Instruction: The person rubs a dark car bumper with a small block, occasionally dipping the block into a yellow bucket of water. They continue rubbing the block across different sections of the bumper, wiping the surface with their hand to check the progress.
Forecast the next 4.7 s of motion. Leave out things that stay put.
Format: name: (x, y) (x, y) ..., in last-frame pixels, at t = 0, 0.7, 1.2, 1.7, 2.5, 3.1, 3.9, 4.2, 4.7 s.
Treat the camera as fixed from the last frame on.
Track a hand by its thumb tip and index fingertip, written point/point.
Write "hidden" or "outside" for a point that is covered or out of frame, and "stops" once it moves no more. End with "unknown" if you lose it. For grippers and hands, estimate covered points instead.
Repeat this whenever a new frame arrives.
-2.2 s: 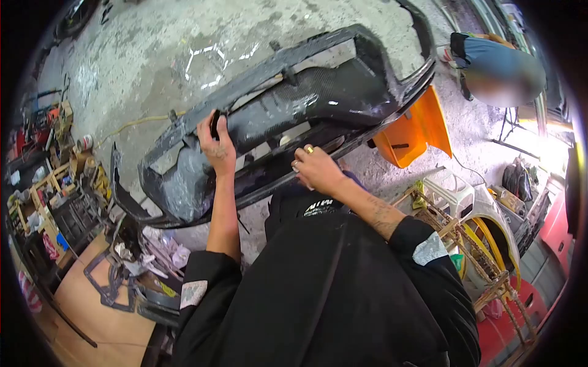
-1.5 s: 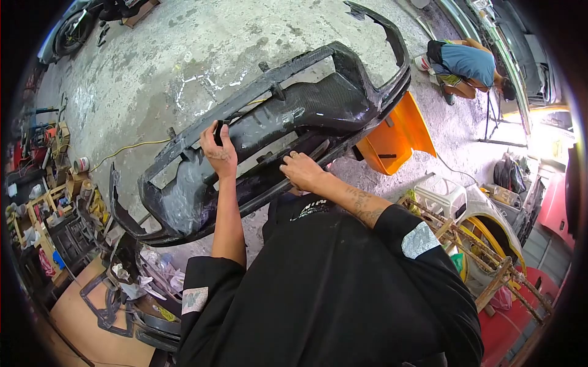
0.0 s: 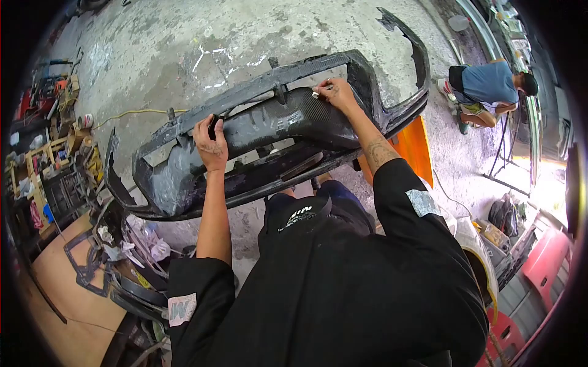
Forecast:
small black sanding block: (214, 127) (215, 125) (214, 127) (269, 106) (315, 80) (321, 83) (319, 83) (318, 81) (323, 86)
small white block: (315, 95) (310, 90) (295, 126) (276, 174) hidden hidden hidden hidden hidden
left hand: (220, 121)/(212, 115) (220, 120)/(212, 115) (220, 122)/(212, 116) (277, 106)/(271, 94) (323, 89)/(323, 82) (328, 94)/(328, 91) (328, 92)/(326, 90) (326, 87)/(321, 81) (331, 91)/(327, 91)
right hand: (313, 92)/(319, 93) (310, 88)/(314, 85) (267, 186)/(262, 179) (368, 96)/(382, 86) (359, 75)/(368, 77) stops

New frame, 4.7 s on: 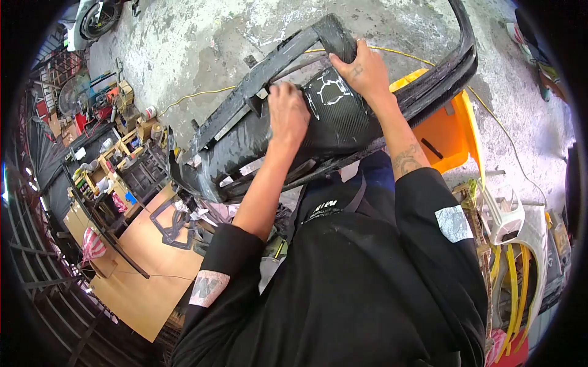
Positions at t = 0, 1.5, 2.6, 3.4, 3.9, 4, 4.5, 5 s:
small black sanding block: (288, 89) (275, 83) (274, 85) (270, 90) (277, 94) (269, 89) (271, 87) (280, 92)
left hand: (299, 93)/(297, 92) (286, 93)/(286, 88) (287, 97)/(287, 87) (284, 99)/(284, 90) (291, 108)/(290, 96) (281, 97)/(281, 88) (281, 101)/(280, 89) (292, 101)/(293, 92)

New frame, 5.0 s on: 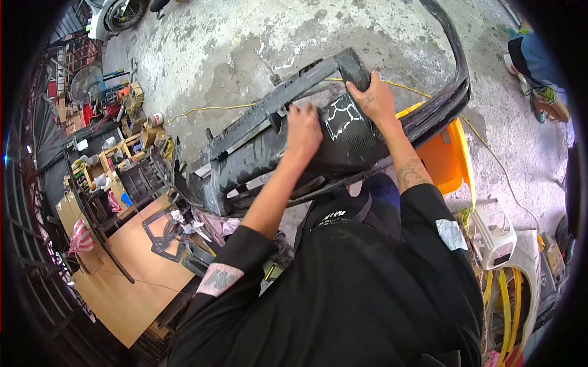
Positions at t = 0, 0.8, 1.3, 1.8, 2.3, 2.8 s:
small black sanding block: (303, 109) (302, 111) (239, 136) (235, 143) (240, 139) (241, 140)
left hand: (313, 118)/(315, 111) (313, 120)/(312, 109) (240, 139)/(238, 130) (236, 146)/(234, 137) (240, 142)/(236, 134) (240, 142)/(236, 135)
right hand: (347, 84)/(369, 81) (346, 86)/(369, 79) (333, 100)/(344, 81) (279, 148)/(280, 132) (429, 146)/(427, 150) (444, 146)/(440, 147)

